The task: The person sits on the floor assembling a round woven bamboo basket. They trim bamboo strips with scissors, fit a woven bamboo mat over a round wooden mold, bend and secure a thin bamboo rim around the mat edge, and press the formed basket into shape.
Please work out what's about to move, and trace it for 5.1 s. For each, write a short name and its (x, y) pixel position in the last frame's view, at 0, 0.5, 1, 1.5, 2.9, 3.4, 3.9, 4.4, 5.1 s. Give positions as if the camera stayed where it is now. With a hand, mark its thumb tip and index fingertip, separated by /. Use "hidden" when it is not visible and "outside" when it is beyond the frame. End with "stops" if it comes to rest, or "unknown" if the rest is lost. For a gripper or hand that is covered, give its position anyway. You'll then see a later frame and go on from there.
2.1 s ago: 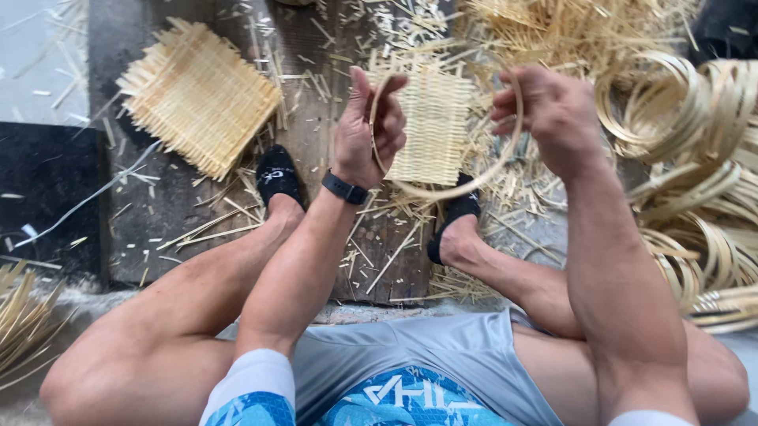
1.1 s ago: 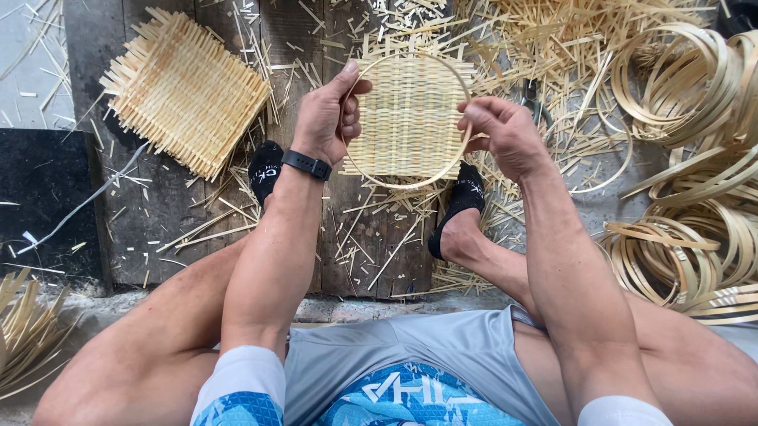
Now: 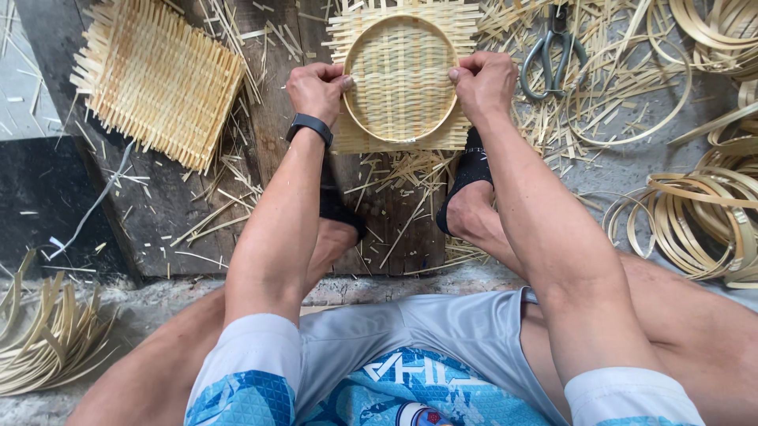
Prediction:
thin bamboo rim hoop: (402, 78) (404, 78) (399, 83) (409, 78) (398, 79) (403, 88) (406, 91) (407, 87) (412, 93)
woven bamboo mat: (403, 76) (403, 76) (395, 72) (403, 54) (402, 64) (407, 77) (409, 82) (409, 75) (417, 84)
round wooden mold: hidden hidden hidden hidden (398, 79) (405, 88) (406, 91) (410, 86) (415, 94)
large metal scissors: (554, 50) (554, 50) (554, 50) (554, 50) (550, 44) (548, 136) (495, 103) (500, 83) (499, 77)
left hand: (350, 76)/(343, 64) (353, 74)/(348, 65) (365, 59)/(356, 32) (403, 13)/(408, 14) (436, 98)/(378, 45) (427, 132)/(422, 50) (413, 94)/(363, 13) (440, 114)/(393, 48) (427, 134)/(440, 63)
right hand: (456, 68)/(460, 63) (455, 67)/(460, 61) (397, 128)/(410, 40) (384, 124)/(394, 77) (532, 81)/(570, 54) (524, 140)/(524, 155) (474, 121)/(477, 141) (500, 107)/(531, 83) (519, 85)/(535, 79)

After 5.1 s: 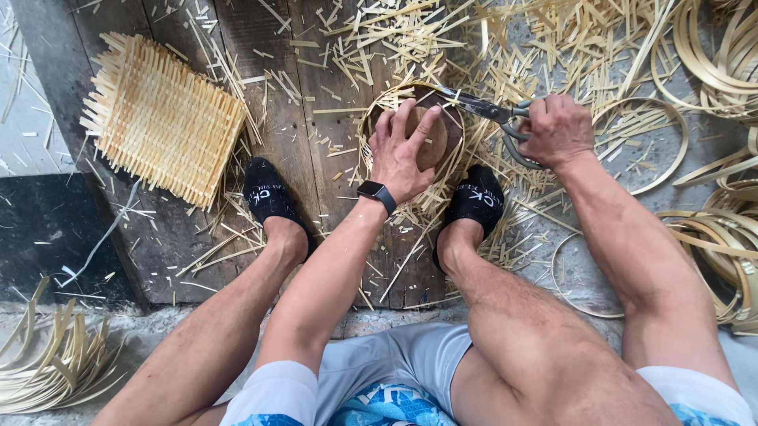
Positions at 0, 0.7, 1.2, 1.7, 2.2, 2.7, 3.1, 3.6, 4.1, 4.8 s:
large metal scissors: (500, 116) (483, 110) (489, 109) (485, 107) (477, 104) (469, 107) (464, 107) (467, 107) (468, 109) (472, 120)
left hand: (427, 173)/(438, 108) (429, 166)/(428, 106) (425, 180)/(424, 115) (433, 162)/(383, 102) (413, 174)/(415, 106) (423, 166)/(406, 103) (419, 172)/(421, 112) (412, 176)/(426, 115) (392, 182)/(432, 134) (426, 161)/(376, 103)
right hand: (520, 121)/(537, 116) (512, 111)/(523, 112) (515, 112)/(535, 113) (503, 115)/(535, 114) (492, 121)/(526, 103) (486, 121)/(513, 106) (482, 126)/(515, 104) (498, 105)/(515, 104) (496, 113)/(515, 106) (486, 144)/(514, 123)

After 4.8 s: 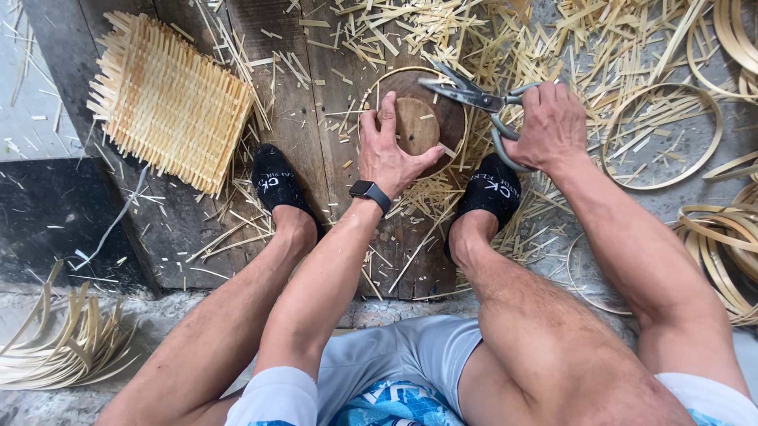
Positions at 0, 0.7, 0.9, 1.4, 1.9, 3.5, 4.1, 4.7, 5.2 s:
thin bamboo rim hoop: (413, 122) (420, 130) (423, 132) (420, 129) (427, 119) (385, 91) outside outside hidden
woven bamboo mat: hidden hidden hidden hidden hidden (385, 91) outside outside hidden
round wooden mold: (413, 124) (418, 134) (421, 136) (419, 133) (424, 121) (524, 118) (533, 121) (453, 107) (435, 108)
large metal scissors: (491, 105) (565, 63) stops
left hand: (440, 149)/(389, 87) (419, 69)/(411, 68) (430, 70)/(418, 67) (377, 131)/(375, 123) (401, 158)/(404, 156) (359, 148)/(378, 130) unknown
right hand: (504, 132)/(535, 109) (464, 125)/(470, 117) (461, 119)/(467, 120) (463, 148)/(464, 147) (464, 147)/(462, 144) (553, 137)/(540, 107) (560, 142)/(549, 110) (496, 108)/(474, 96) (488, 118)/(472, 119)

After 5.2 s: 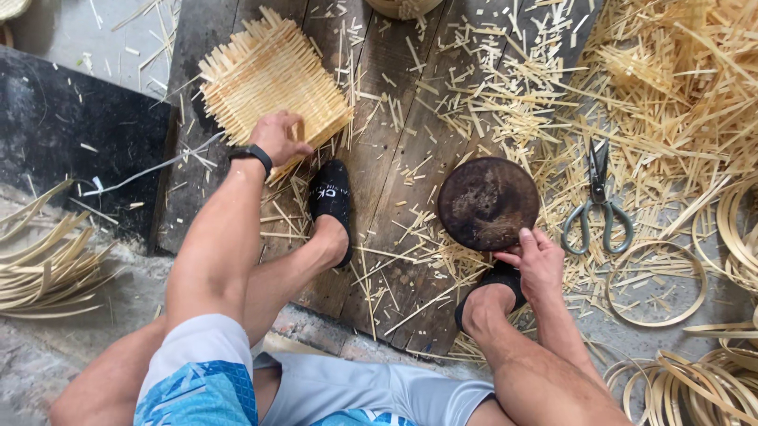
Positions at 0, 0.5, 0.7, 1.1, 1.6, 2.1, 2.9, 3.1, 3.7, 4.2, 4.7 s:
round wooden mold: (488, 204) hidden hidden hidden (449, 224) hidden hidden hidden hidden hidden hidden
woven bamboo mat: (275, 92) (457, 176) (465, 186) (470, 190) (365, 130) (272, 118) stops
woven bamboo mat: hidden hidden hidden hidden (520, 168) (475, 190) (470, 201) stops
thin bamboo rim hoop: (655, 284) (655, 284) (655, 284) (655, 284) (655, 284) (655, 284) (652, 309) (672, 290) (705, 275) (556, 400) (508, 409)
left hand: (307, 147)/(296, 121) (435, 230)/(452, 220) (448, 259)/(462, 238) (407, 183)/(400, 175) (312, 139)/(312, 138) (417, 184)/(398, 163) (391, 177)/(362, 147) (441, 188)/(439, 174) (598, 382)/(672, 415) (545, 291)/(566, 281) (508, 213)/(478, 269)
right hand: (525, 228)/(510, 223) (533, 214)/(517, 204) (503, 214)/(512, 204) (509, 213)/(512, 208) (557, 208)/(554, 205) (517, 210)/(520, 207) (596, 294)/(605, 296) (623, 285)/(627, 287) (706, 372)/(711, 358) (596, 333)/(625, 323) (500, 288)/(505, 290)

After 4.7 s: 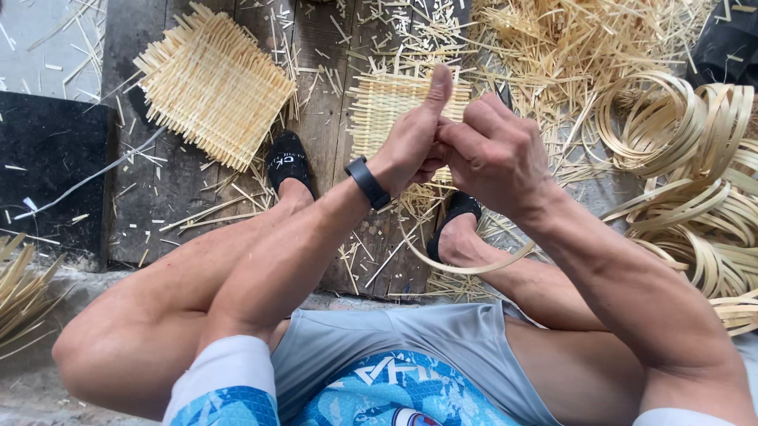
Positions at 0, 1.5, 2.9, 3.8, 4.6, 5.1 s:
woven bamboo mat: (403, 122) (403, 122) (403, 122) (422, 119) (413, 133) (428, 124)
thin bamboo rim hoop: (468, 201) (423, 121) (410, 132) (416, 114) (417, 122) (431, 128)
left hand: (436, 74)/(426, 141) (375, 87)/(375, 94) (367, 135)/(362, 128) (414, 90)/(414, 85) (419, 105)/(410, 106) (412, 166)/(414, 155)
right hand: (445, 141)/(448, 139) (468, 123)/(470, 118) (444, 135)/(448, 131) (376, 190)/(381, 141) (444, 85)/(445, 101) (526, 171)/(537, 167)

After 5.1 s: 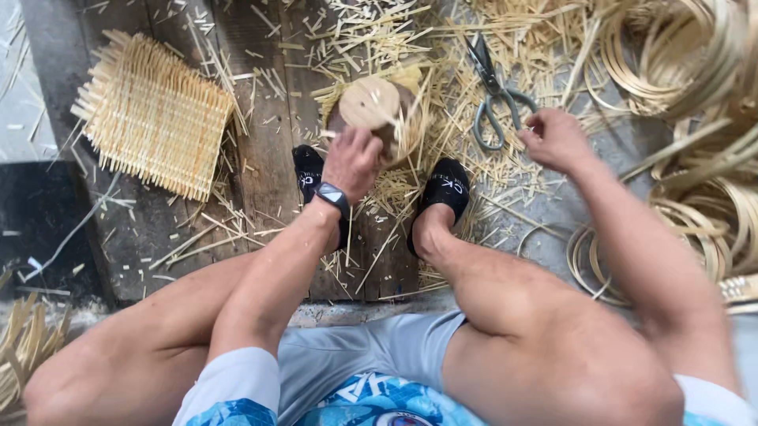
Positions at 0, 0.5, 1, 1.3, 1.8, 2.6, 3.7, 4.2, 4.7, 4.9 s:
round wooden mold: (373, 115) (376, 127) (375, 126) (374, 127) (373, 129) (371, 128) (375, 134) (370, 136) (374, 130) (375, 137)
large metal scissors: (495, 95) (498, 106) (466, 121) (440, 108) (442, 105) (437, 107) (430, 105) (429, 105) (443, 105) (428, 108)
woven bamboo mat: (379, 109) (379, 120) (378, 120) (377, 126) (373, 127) (369, 125) (371, 130) (367, 130) (371, 123) (373, 128)
left hand: (380, 153)/(377, 142) (410, 145)/(381, 87) (398, 163)/(389, 95) (400, 157)/(371, 94) (387, 167)/(381, 99) (392, 164)/(380, 100) (400, 165)/(381, 105) (376, 175)/(393, 119) (385, 167)/(380, 104) (378, 173)/(393, 113)
right hand: (518, 132)/(533, 124) (497, 152)/(509, 143) (463, 151)/(485, 137) (461, 120)/(480, 119) (472, 118)/(486, 121) (461, 113)/(477, 114) (455, 124)/(474, 108) (462, 112)/(473, 112) (468, 116)/(484, 112) (460, 123)/(475, 109)

